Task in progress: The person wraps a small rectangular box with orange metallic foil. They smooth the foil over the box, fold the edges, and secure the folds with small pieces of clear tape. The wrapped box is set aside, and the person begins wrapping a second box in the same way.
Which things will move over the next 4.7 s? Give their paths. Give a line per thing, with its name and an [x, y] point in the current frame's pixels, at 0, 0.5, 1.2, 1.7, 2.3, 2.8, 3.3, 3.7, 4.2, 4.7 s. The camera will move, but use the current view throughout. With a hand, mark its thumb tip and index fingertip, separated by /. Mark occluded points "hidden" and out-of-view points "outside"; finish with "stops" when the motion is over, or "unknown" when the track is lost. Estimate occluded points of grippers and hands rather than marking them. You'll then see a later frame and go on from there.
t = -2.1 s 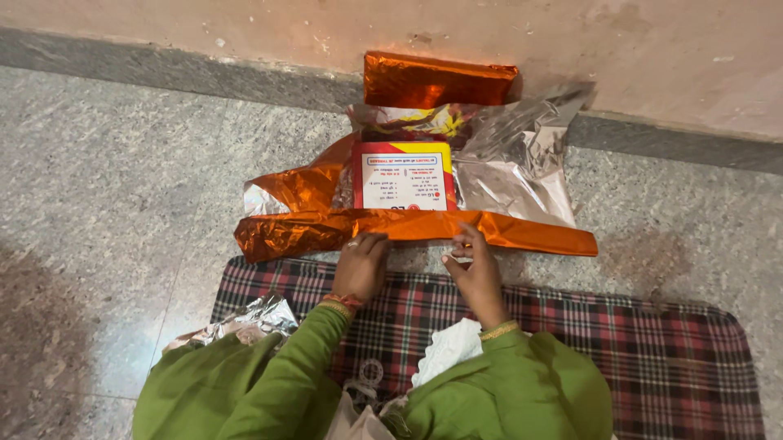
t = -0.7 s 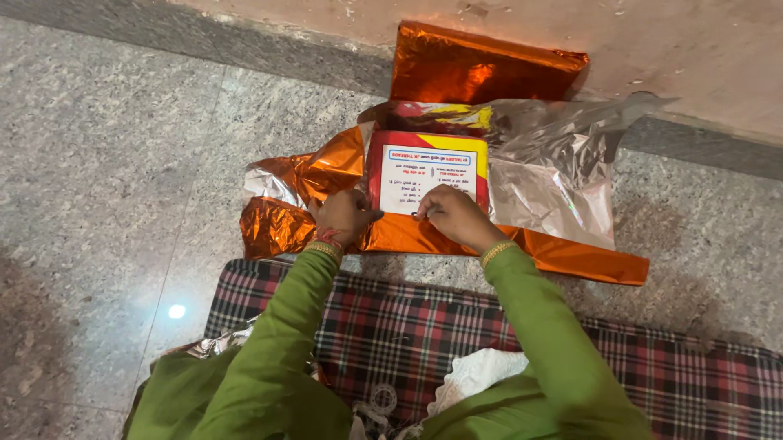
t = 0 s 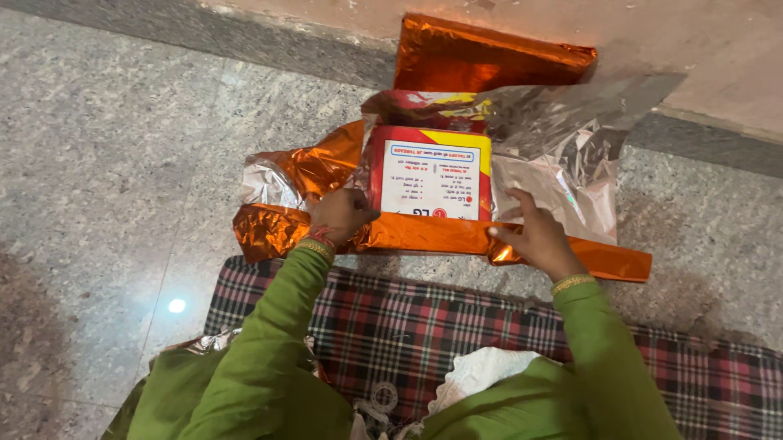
orange and silver foil sheet: [428, 235] [430, 232] [428, 234] [410, 236] [402, 237] [415, 236] [434, 235] stops
left hand: [376, 217]/[362, 215] [372, 216]/[365, 212] [371, 217]/[358, 216] [371, 218]/[358, 217] [372, 219]/[358, 217] [371, 222]/[360, 218] [392, 224]/[389, 205] [419, 268]/[414, 226] [419, 271]/[415, 226] [405, 249]/[374, 205]
right hand: [496, 234]/[511, 196] [497, 230]/[504, 195] [495, 220]/[490, 193] [421, 218]/[405, 216] [396, 222]/[402, 208] [405, 204]/[411, 187] [495, 210]/[493, 201] [462, 213]/[479, 207] [472, 201]/[480, 200] [492, 222]/[495, 216]

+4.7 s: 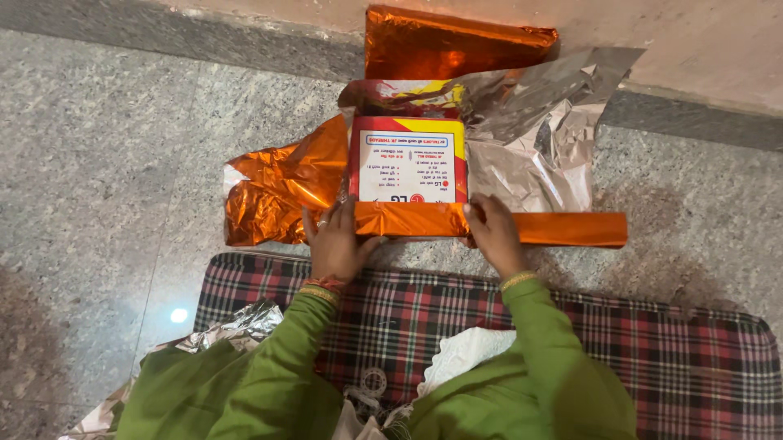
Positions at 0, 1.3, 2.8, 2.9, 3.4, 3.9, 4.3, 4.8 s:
red, yellow and white LG box: [407, 166] [393, 205] [417, 216] [420, 215] [408, 204] [402, 213] [404, 214] [408, 210]
orange and silver foil sheet: [411, 220] [423, 252] [422, 176] [422, 176] [446, 181] [401, 174] [397, 175] [410, 170]
left hand: [383, 237]/[349, 196] [406, 262]/[401, 230] [409, 210]/[398, 189] [418, 220]/[399, 188] [401, 218]/[402, 190] [358, 176]/[353, 159] [320, 189]/[312, 189] [402, 181]/[382, 142]
right hand: [465, 205]/[469, 200] [436, 199]/[430, 193] [434, 216]/[430, 203] [436, 218]/[433, 209] [387, 154]/[392, 129] [412, 181]/[428, 148] [413, 182]/[431, 150] [414, 180]/[449, 147]

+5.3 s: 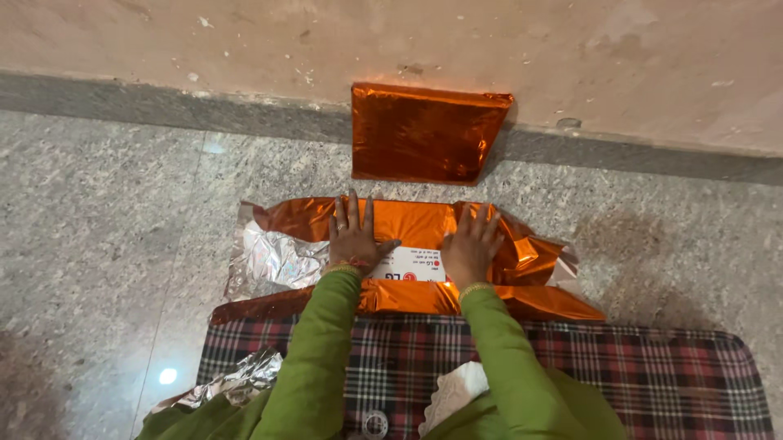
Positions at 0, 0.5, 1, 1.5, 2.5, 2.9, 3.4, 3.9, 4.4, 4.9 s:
red, yellow and white LG box: [414, 260] [395, 258] [410, 261] [411, 261] [411, 249] stops
orange and silver foil sheet: [412, 227] [394, 223] [408, 227] [411, 225] [416, 282] [414, 299] stops
small roll of clear tape: [374, 424] [374, 424] [374, 424] [374, 424] [374, 424] [374, 424] [394, 378] [413, 336] stops
left hand: [399, 240]/[370, 196] [390, 251]/[383, 211] [386, 276]/[379, 236] [372, 310]/[377, 238] [369, 259]/[368, 223] [383, 367]/[369, 348] [390, 364]/[384, 355] [403, 324]/[400, 325] [404, 327]/[412, 317] [406, 324]/[412, 319]
right hand: [449, 235]/[471, 207] [397, 220]/[408, 191] [431, 248]/[435, 220] [431, 305]/[441, 235] [447, 301]/[454, 242] [475, 295]/[481, 284] [453, 299]/[456, 294] [404, 356]/[408, 311] [404, 354]/[415, 319] [406, 358]/[419, 335]

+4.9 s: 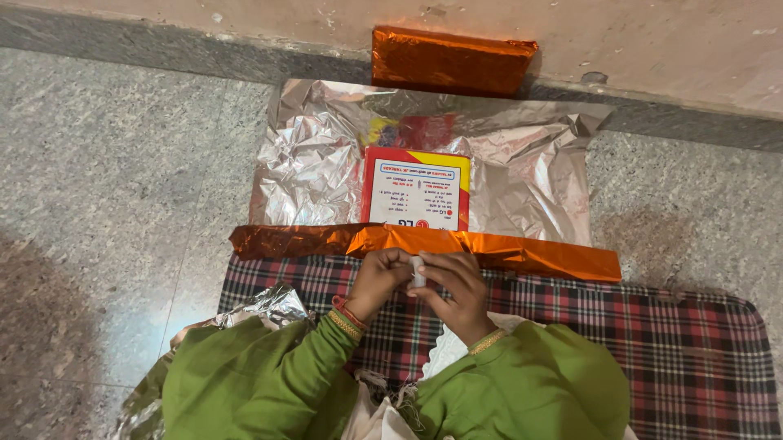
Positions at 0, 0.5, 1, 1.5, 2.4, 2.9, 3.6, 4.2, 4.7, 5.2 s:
small roll of clear tape: [417, 271] [430, 269] [434, 266] [432, 266] [427, 251] [422, 250] [420, 253] [418, 253] [415, 254] [413, 257]
left hand: [412, 269]/[418, 264] [421, 271]/[421, 258] [425, 280]/[422, 263] [424, 280]/[429, 273] [419, 273]/[434, 258] [418, 277]/[429, 256] [414, 278]/[424, 258] [416, 278]/[422, 257] [409, 279]/[418, 258] [408, 282]/[417, 261]
right hand: [410, 292]/[423, 269] [439, 277]/[454, 269] [448, 272]/[455, 262] [447, 271]/[449, 264] [435, 274]/[444, 257] [434, 266]/[439, 260] [431, 269]/[434, 263] [431, 269]/[433, 262] [428, 269]/[429, 263] [423, 272]/[427, 265]

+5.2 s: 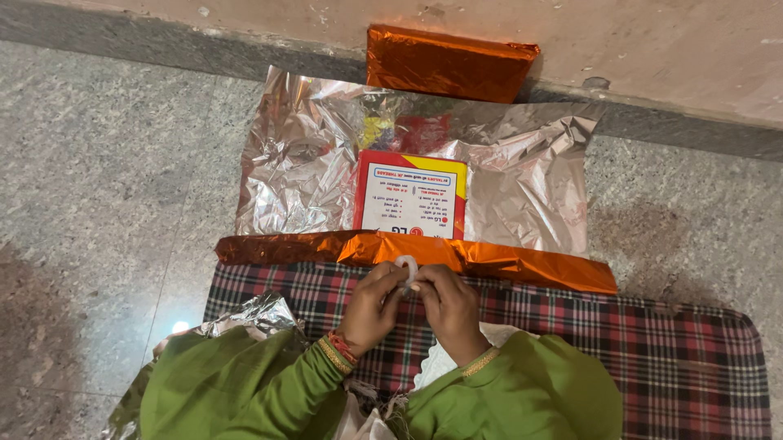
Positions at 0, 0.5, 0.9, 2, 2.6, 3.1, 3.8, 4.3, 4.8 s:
right hand: [416, 282]/[421, 275] [429, 275]/[428, 265] [426, 277]/[430, 272] [429, 274]/[432, 271] [421, 282]/[423, 274] [417, 285]/[425, 271] [427, 276]/[440, 266] [427, 282]/[426, 268] [424, 273]/[431, 276]

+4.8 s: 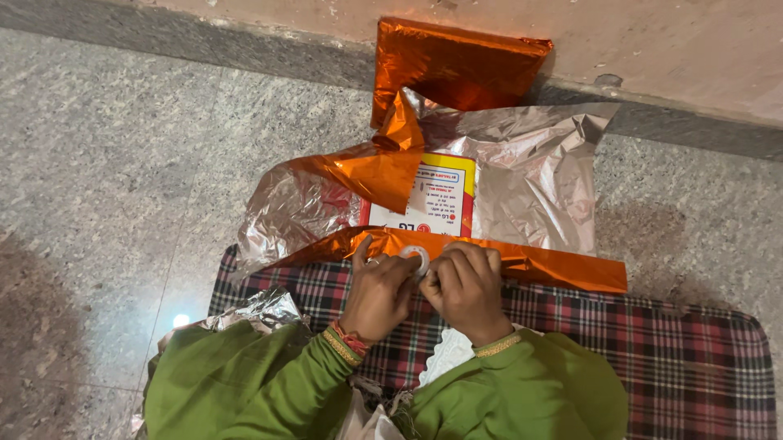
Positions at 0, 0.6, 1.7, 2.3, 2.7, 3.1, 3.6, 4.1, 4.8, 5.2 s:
red, yellow and white LG box: [426, 199] [426, 199] [426, 199] [426, 199] [426, 199] [426, 199] [426, 199] [426, 199] [426, 199] [420, 164]
orange and silver foil sheet: [420, 240] [420, 240] [420, 240] [420, 240] [420, 240] [420, 240] [420, 240] [420, 240] [420, 240] [419, 212]
small roll of clear tape: [414, 260] hidden [419, 275] [415, 272] [426, 277] [421, 279] [426, 279] [424, 287] [417, 283] [417, 242]
left hand: [410, 279]/[418, 264] [415, 279]/[423, 264] [424, 285]/[429, 260] [423, 284]/[419, 261] [430, 288]/[431, 269] [429, 291]/[432, 269] [432, 296]/[436, 255] [423, 299]/[439, 264] [422, 292]/[436, 258] [420, 251]/[429, 220]
right hand: [431, 268]/[439, 271] [434, 271]/[441, 265] [450, 253]/[448, 253] [443, 257]/[447, 255] [435, 264]/[445, 259] [440, 262]/[448, 258] [452, 264]/[458, 260] [445, 268]/[451, 264] [477, 289]/[474, 279] [508, 254]/[497, 232]

